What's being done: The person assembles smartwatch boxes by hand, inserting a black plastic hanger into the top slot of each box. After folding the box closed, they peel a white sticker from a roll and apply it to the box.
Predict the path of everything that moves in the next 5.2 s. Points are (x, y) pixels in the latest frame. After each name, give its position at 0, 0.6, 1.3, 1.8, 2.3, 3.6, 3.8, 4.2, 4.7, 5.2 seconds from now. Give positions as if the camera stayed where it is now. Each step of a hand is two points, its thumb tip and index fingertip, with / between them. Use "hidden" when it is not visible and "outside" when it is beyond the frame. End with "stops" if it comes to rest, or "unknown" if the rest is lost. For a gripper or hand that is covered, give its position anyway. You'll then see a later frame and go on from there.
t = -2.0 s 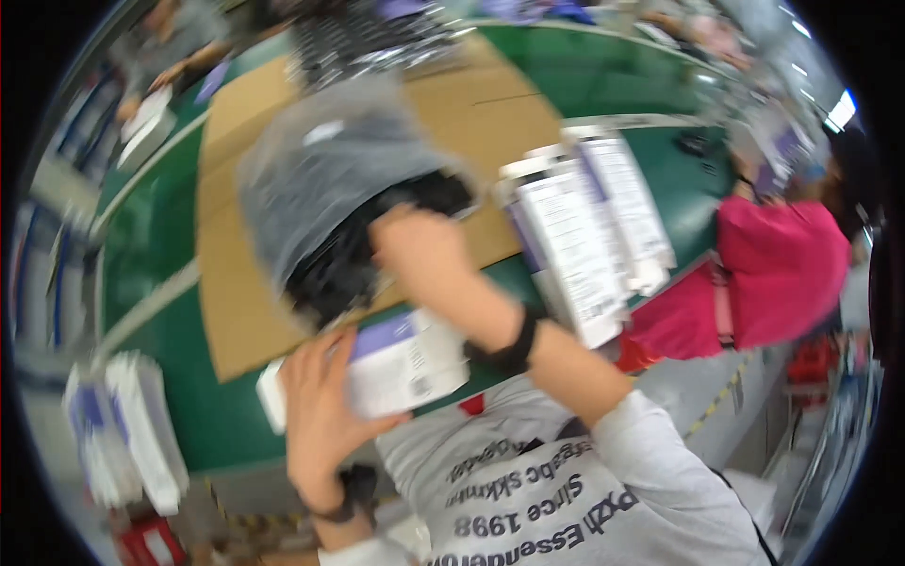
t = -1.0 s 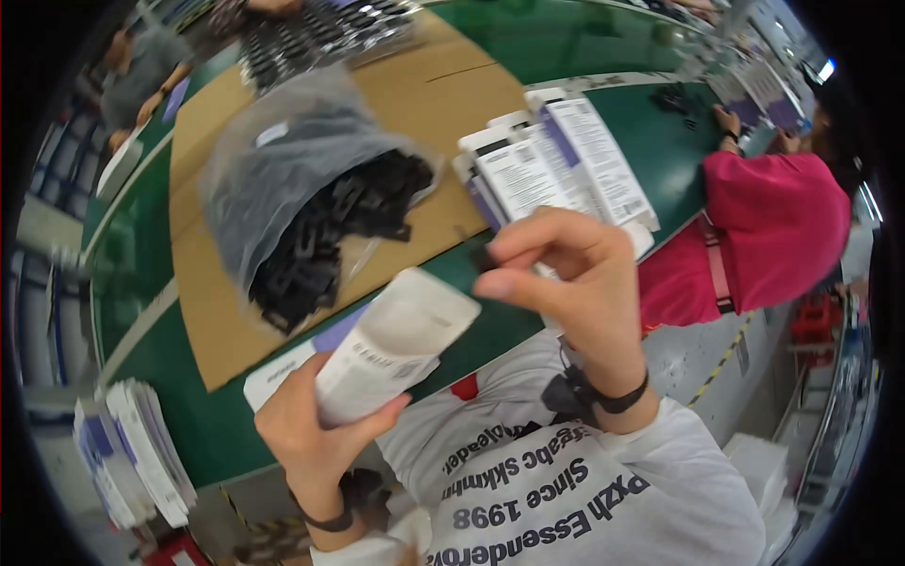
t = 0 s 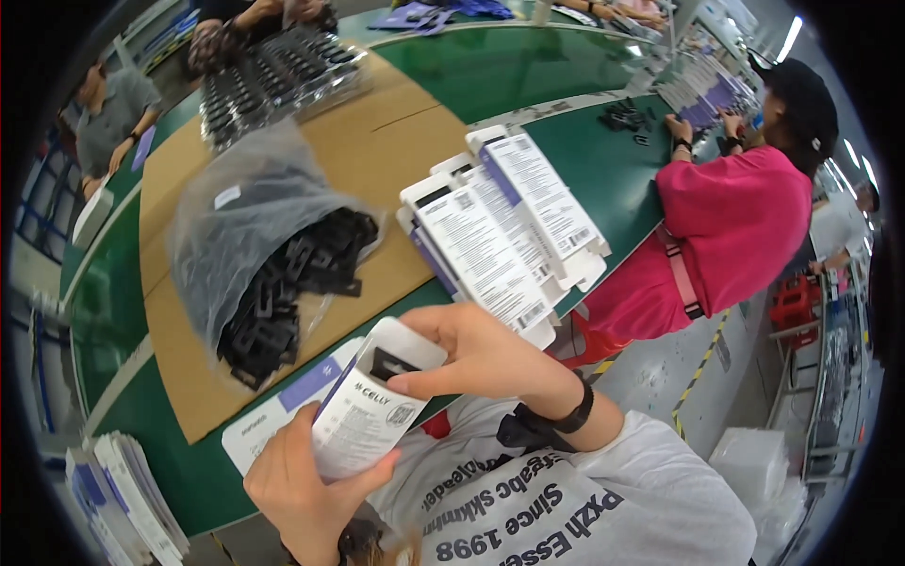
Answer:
white and purple smartwatch box: (371, 406) (369, 405) (371, 404) (397, 380) (434, 323) (477, 232) stops
white and purple smartwatch box: (290, 408) (290, 408) (290, 408) (290, 408) (290, 408) (314, 411) (310, 415) (301, 394) (318, 401) (335, 416)
black plastic hanger: (392, 366) (384, 364) (382, 355) (375, 333) (379, 249) (436, 178) stops
black plastic hanger: hidden hidden hidden hidden hidden (345, 287) (343, 282) (379, 254) (399, 289) (356, 358)
left hand: (394, 451)/(315, 412) (375, 453)/(306, 401) (378, 450)/(310, 405) (412, 433)/(379, 411) (416, 380)/(394, 348) (353, 458)/(285, 383) (349, 455)/(280, 386) (337, 428)/(255, 384) (342, 438)/(271, 405) (371, 443)/(286, 409)
right hand: (395, 387)/(376, 338) (387, 377)/(372, 339) (393, 369)/(367, 333) (428, 406)/(418, 380) (458, 354)/(462, 316) (363, 301)/(351, 279) (356, 290)/(354, 278) (395, 264)/(388, 253) (404, 304)/(399, 287) (354, 361)/(354, 350)

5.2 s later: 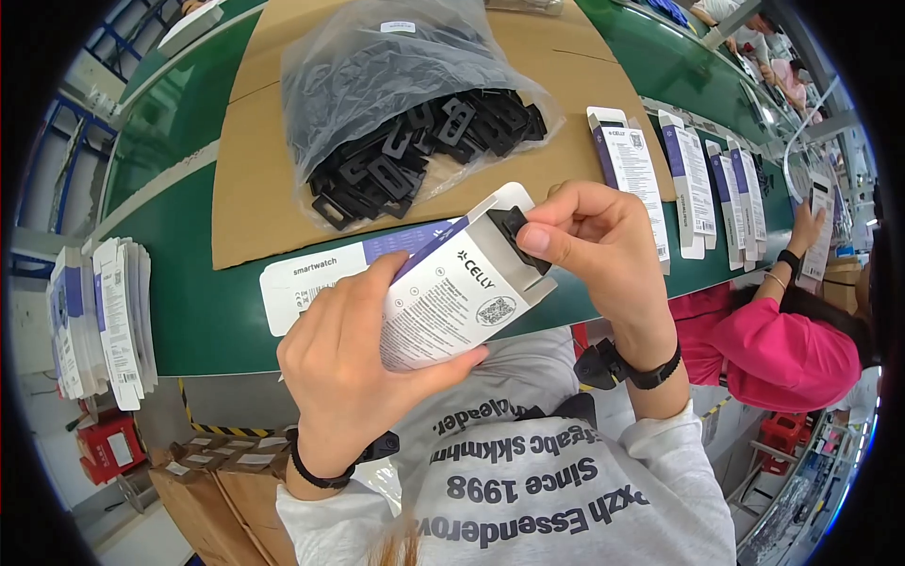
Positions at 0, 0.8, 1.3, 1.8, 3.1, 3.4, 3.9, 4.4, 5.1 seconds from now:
white and purple smartwatch box: (452, 290) (471, 290) (490, 282) (518, 287) (536, 248) (583, 217) (589, 191) stops
white and purple smartwatch box: (339, 276) (339, 276) (339, 276) (339, 276) (339, 276) (339, 276) (385, 285) (387, 287) (474, 318)
black plastic hanger: (519, 236) (518, 257) (512, 250) (530, 253) (524, 171) (575, 137) stops
black plastic hanger: hidden hidden hidden hidden hidden hidden (404, 177) (491, 149) (545, 269)
left hand: (468, 338)/(399, 259) (471, 334)/(418, 263) (476, 329)/(443, 260) (508, 331)/(466, 270) (526, 306)/(510, 318) (551, 335)/(530, 263) (411, 337)/(374, 234) (425, 351)/(348, 249) (489, 369)/(419, 305)
right hand: (520, 237)/(518, 226) (515, 275)/(506, 217) (531, 269)/(518, 217) (561, 261)/(558, 219) (571, 283)/(579, 280) (619, 233)/(630, 202) (410, 199)/(419, 180) (492, 189)/(504, 141) (552, 286)/(559, 276)

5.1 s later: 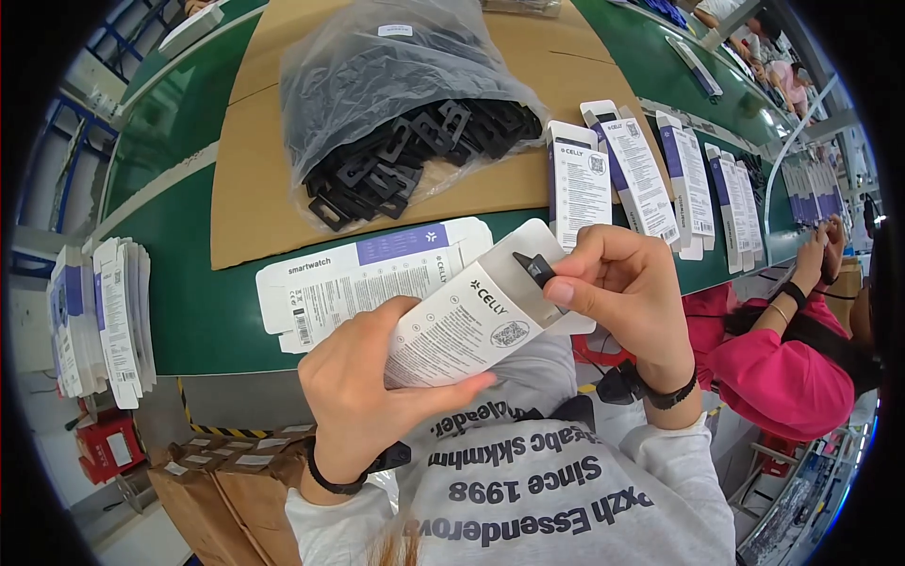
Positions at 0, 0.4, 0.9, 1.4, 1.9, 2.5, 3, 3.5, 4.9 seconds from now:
white and purple smartwatch box: (581, 191) (581, 191) (581, 191) (581, 191) (581, 191) (581, 191) (581, 191) (650, 200) (653, 199)
white and purple smartwatch box: (467, 318) (482, 313) (486, 313) (496, 313) (519, 306) (544, 329) (481, 231) (592, 220) (619, 199)
white and purple smartwatch box: (371, 280) (371, 280) (371, 280) (371, 280) (371, 280) (371, 280) (371, 280) (371, 280) (450, 304)
black plastic hanger: (573, 143) (573, 143) (573, 143) (573, 143) (573, 143) (573, 143) (573, 143) (629, 133) hidden
black plastic hanger: (537, 270) (528, 276) (532, 279) (529, 263) (546, 262) (580, 297) (443, 134) (578, 136) (583, 126)
black plastic hanger: hidden hidden hidden hidden hidden hidden hidden (510, 189) (527, 247)
left hand: (482, 370)/(412, 306) (482, 370)/(415, 307) (489, 369)/(420, 306) (496, 360)/(435, 301) (509, 344)/(461, 298) (536, 358)/(492, 312) (483, 292)/(439, 249) (598, 254)/(563, 191) (446, 362)/(391, 273)
right hand: (544, 287)/(552, 277) (538, 289)/(544, 228) (528, 299)/(519, 260) (523, 275)/(519, 247) (547, 273)/(541, 241) (551, 358)/(573, 269) (550, 291)/(559, 259) (648, 253)/(651, 221) (539, 260)/(540, 249)

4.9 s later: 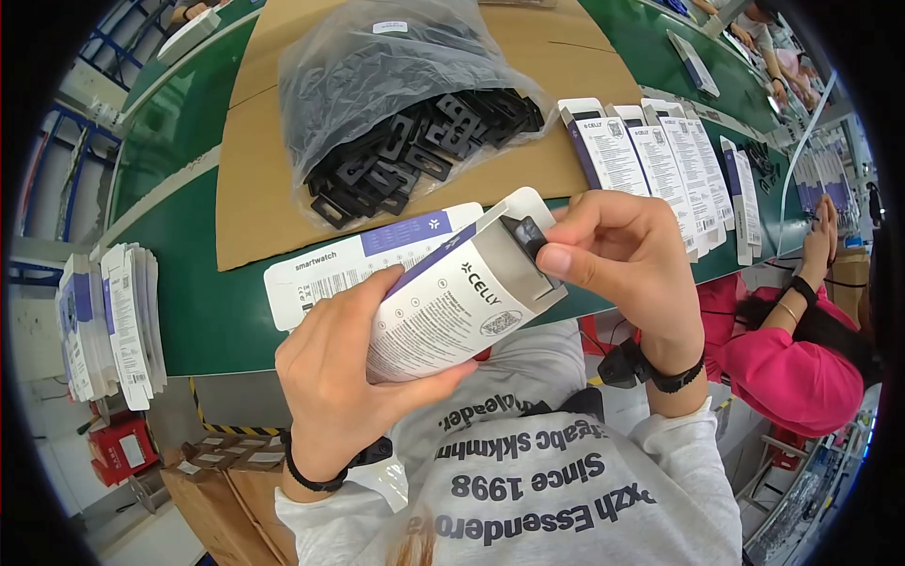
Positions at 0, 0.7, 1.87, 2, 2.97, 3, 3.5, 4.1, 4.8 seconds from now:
white and purple smartwatch box: (452, 300) (459, 299) (526, 264) (545, 249) (540, 157) (536, 159) (571, 181) (679, 220) (679, 220)
black plastic hanger: (530, 241) (520, 260) (556, 225) (574, 212) (517, 89) (507, 84) hidden hidden hidden
strip of white stickers on blue backing: hidden hidden (799, 106) (799, 106) (799, 106) (799, 106) (784, 60) (790, 95) (800, 84)
left hand: (452, 358)/(393, 270) (460, 356)/(409, 275) (508, 323)/(460, 247) (521, 311)/(471, 227) (534, 167)/(482, 122) (526, 165)/(471, 126) (541, 206)/(535, 148) (736, 101)/(749, 76) unknown
right hand: (542, 253)/(544, 242) (536, 267)/(539, 210) (561, 250)/(554, 195) (581, 235)/(572, 182) (801, 75)/(799, 65) (812, 74)/(811, 68) unknown

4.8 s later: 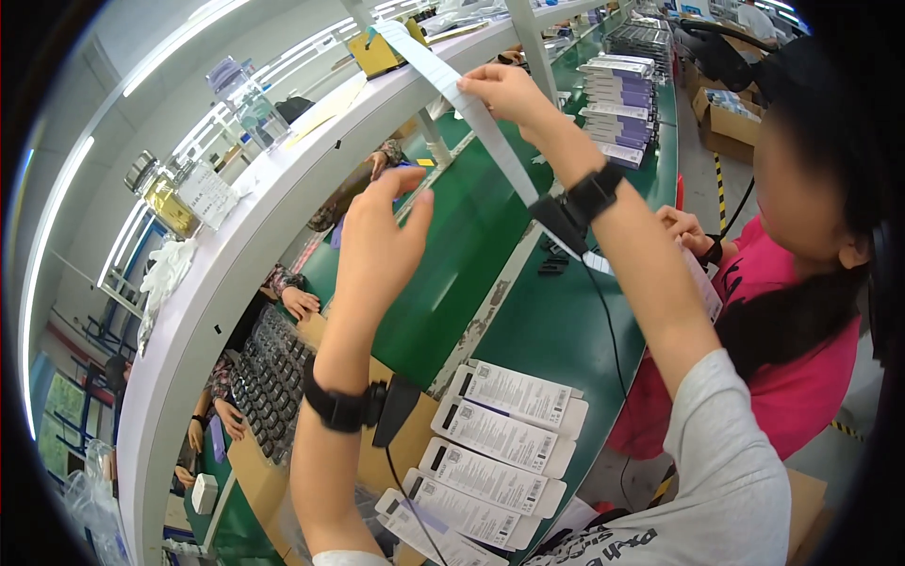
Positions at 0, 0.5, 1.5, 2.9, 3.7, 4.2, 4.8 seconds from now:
strip of white stickers on blue backing: (492, 139) (507, 186) (509, 206) (520, 225) (528, 234) (544, 314) (588, 444)
left hand: (431, 193)/(423, 177) (443, 98)/(459, 113) (488, 153)/(499, 169) (535, 195)/(532, 207) (541, 187)/(537, 205) (541, 178)/(539, 198) (603, 357)/(600, 309)
right hand: (457, 83)/(460, 85) (553, 240)/(552, 238) (526, 212)/(525, 202) (531, 220)/(539, 222) (533, 231)/(542, 225) (524, 263)/(531, 251) (633, 562)/(668, 547)

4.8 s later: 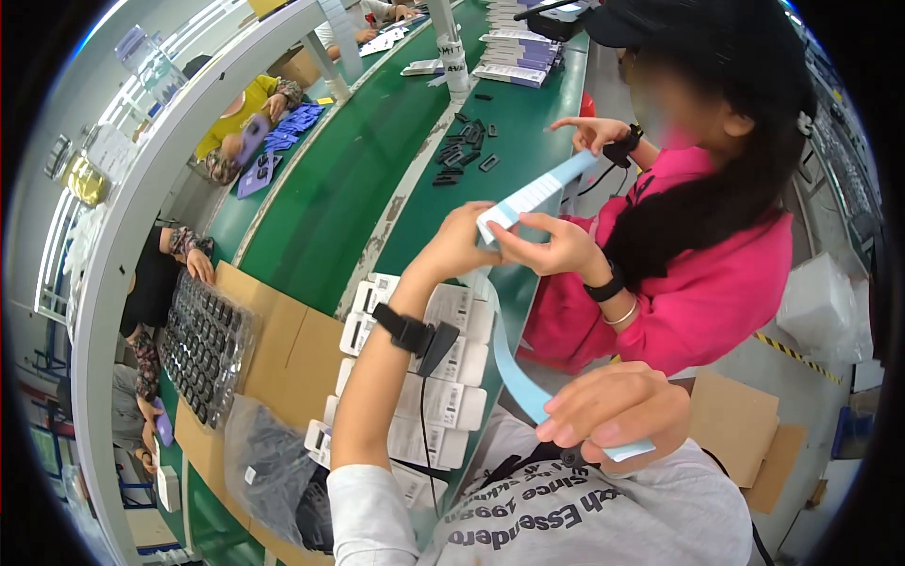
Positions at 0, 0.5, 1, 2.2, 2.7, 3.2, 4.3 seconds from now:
strip of white stickers on blue backing: (502, 347) (484, 400) (470, 407) outside (338, 557) (358, 514) (423, 540)
left hand: (502, 254)/(494, 207) (439, 297)/(430, 285) (437, 318)/(433, 333) outside outside (479, 537)/(464, 528) (461, 541)/(447, 528)
right hand: (559, 455)/(589, 428) (633, 416)/(641, 404) (576, 388)/(572, 380) outside/(467, 523) unknown

